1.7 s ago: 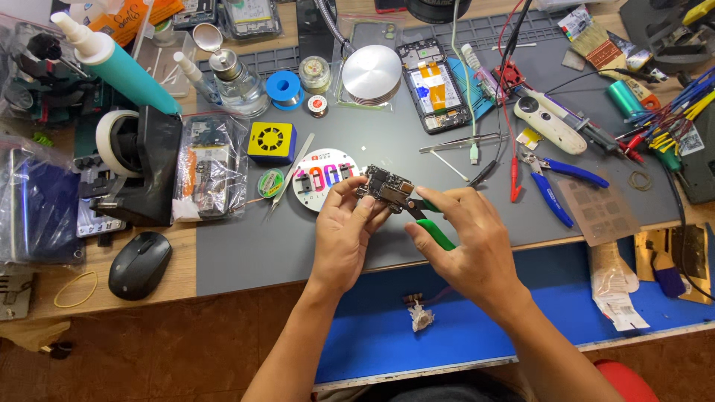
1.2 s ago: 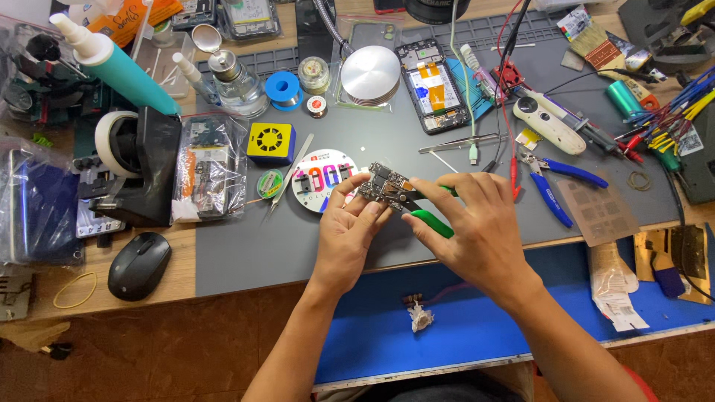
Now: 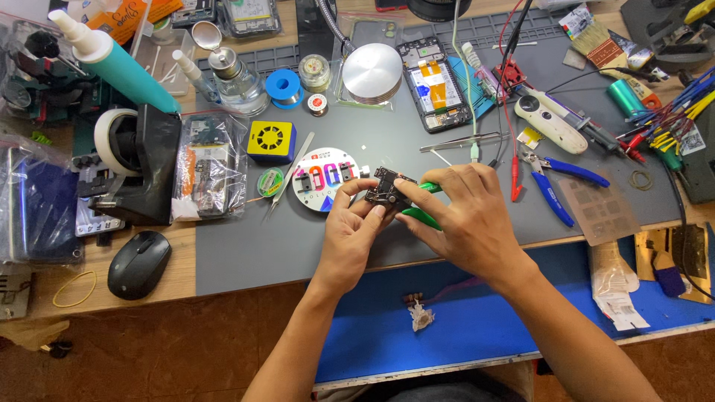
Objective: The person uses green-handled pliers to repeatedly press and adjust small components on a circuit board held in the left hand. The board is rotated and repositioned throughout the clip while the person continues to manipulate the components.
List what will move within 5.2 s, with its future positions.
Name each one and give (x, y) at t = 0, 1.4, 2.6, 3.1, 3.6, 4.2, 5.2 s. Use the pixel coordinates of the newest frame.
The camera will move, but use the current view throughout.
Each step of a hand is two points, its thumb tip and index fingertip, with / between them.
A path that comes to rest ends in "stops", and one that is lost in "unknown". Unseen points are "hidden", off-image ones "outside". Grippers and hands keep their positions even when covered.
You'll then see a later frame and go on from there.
small black circuit board: (389, 186) (386, 190) (396, 221) (393, 224) (384, 198) stops
green-handled pliers: (416, 204) (414, 202) (457, 198) (446, 214) (443, 206) (436, 217) (433, 218)
left hand: (383, 207)/(379, 183) (376, 205)/(377, 181) (388, 207)/(377, 173) (391, 208)/(380, 178) (396, 216)/(390, 178) (387, 216)/(390, 178) (387, 212)/(393, 179)
right hand: (404, 210)/(400, 183) (399, 212)/(391, 188) (440, 206)/(445, 176) (417, 229)/(427, 214) (420, 212)/(421, 203) (426, 222)/(424, 200) (425, 229)/(421, 211)

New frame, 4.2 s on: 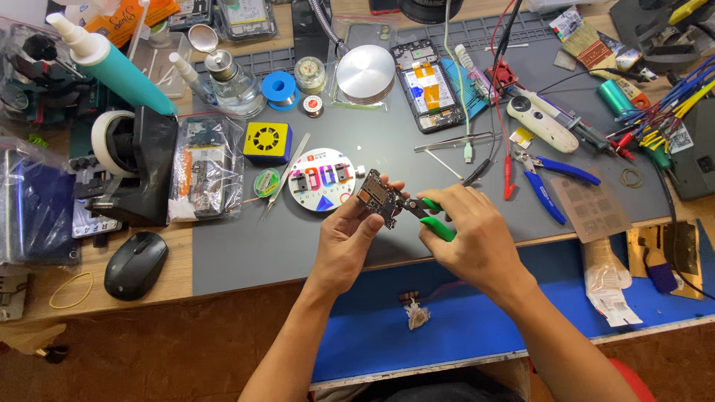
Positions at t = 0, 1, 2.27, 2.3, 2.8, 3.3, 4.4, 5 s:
green-handled pliers: (429, 216) (426, 216) (428, 208) (428, 207) (425, 205) (429, 206) (429, 195) (429, 198)
left hand: (381, 215)/(384, 178) (381, 210)/(387, 178) (383, 210)/(382, 172) (384, 211)/(382, 172) (387, 212)/(383, 173) (385, 212)/(384, 173) (393, 222)/(381, 179) (371, 202)/(375, 180)
right hand: (420, 220)/(417, 198) (419, 227)/(414, 209) (421, 219)/(418, 194) (421, 218)/(419, 193) (416, 214)/(418, 191) (420, 220)/(409, 203) (416, 203)/(421, 180) (424, 211)/(423, 179)

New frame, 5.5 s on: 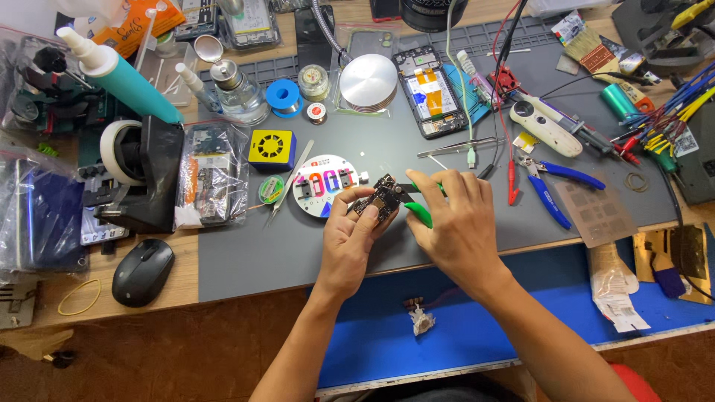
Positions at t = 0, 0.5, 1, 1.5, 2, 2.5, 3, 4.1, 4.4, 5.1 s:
small black circuit board: (380, 199) (383, 207) (381, 211) (387, 211) (389, 212) (390, 212) (387, 206) (367, 210) stops
left hand: (372, 208)/(373, 191) (361, 205)/(376, 193) (358, 210)/(374, 195) (370, 216)/(385, 181) (378, 224)/(385, 187) (384, 226)/(388, 186) (382, 218)/(382, 181) (328, 193)/(379, 183) (329, 194)/(381, 187) (331, 197)/(385, 190)
right hand: (416, 208)/(412, 176) (408, 212)/(401, 185) (419, 209)/(414, 190) (417, 214)/(410, 182) (417, 207)/(409, 190) (416, 212)/(412, 190) (409, 213)/(407, 191) (426, 211)/(419, 186) stops

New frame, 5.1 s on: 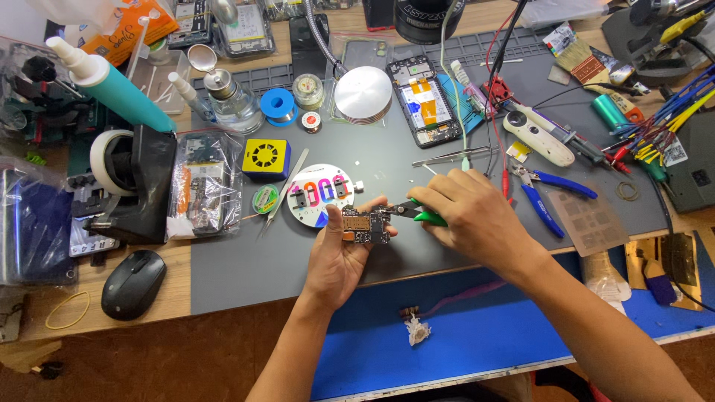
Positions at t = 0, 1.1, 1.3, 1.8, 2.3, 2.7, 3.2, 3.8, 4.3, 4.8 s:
small black circuit board: (364, 226) (372, 216) (371, 218) (381, 206) (377, 200) stops
green-handled pliers: (421, 211) (428, 205) (437, 208) (437, 213) (410, 211) (406, 210) stops
left hand: (325, 208)/(380, 200) (347, 206)/(374, 189) (367, 213)/(374, 197) (373, 215)/(361, 191) (368, 218)/(362, 193) stops
right hand: (424, 219)/(416, 197) (425, 218)/(420, 189) (420, 219)/(422, 190) (426, 229)/(425, 189) (395, 217)/(393, 190) (392, 217)/(390, 189) (388, 218)/(387, 189) (388, 214)/(387, 192) stops

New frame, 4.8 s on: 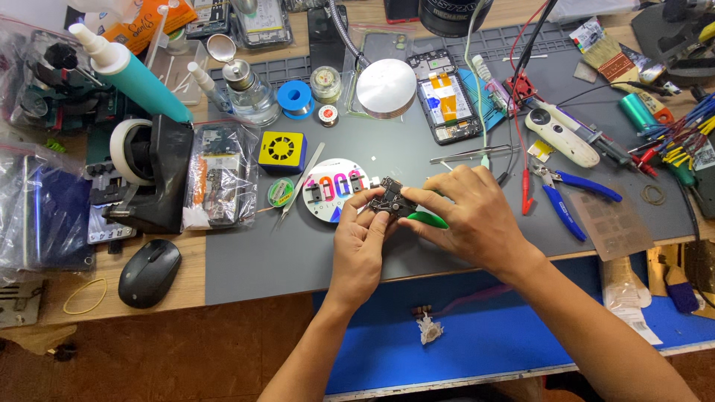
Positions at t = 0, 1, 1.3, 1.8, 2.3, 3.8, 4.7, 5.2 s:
small black circuit board: (390, 197) (389, 196) (390, 195) (390, 196) (389, 196) (400, 206) stops
green-handled pliers: (421, 211) (420, 214) (420, 214) (418, 216) (417, 216) (435, 222) (429, 224) (432, 229)
left hand: (384, 214)/(384, 190) (383, 214)/(382, 191) (382, 214)/(381, 191) (381, 213)/(380, 189) (382, 214)/(380, 190) (398, 221)/(393, 194) (396, 218)/(390, 191) (399, 225)/(394, 200)
right hand: (407, 214)/(405, 192) (406, 218)/(406, 194) (407, 219)/(406, 195) (403, 221)/(406, 198) (403, 221)/(404, 196) (413, 231)/(413, 204) (411, 231)/(413, 204) (411, 238)/(413, 209)

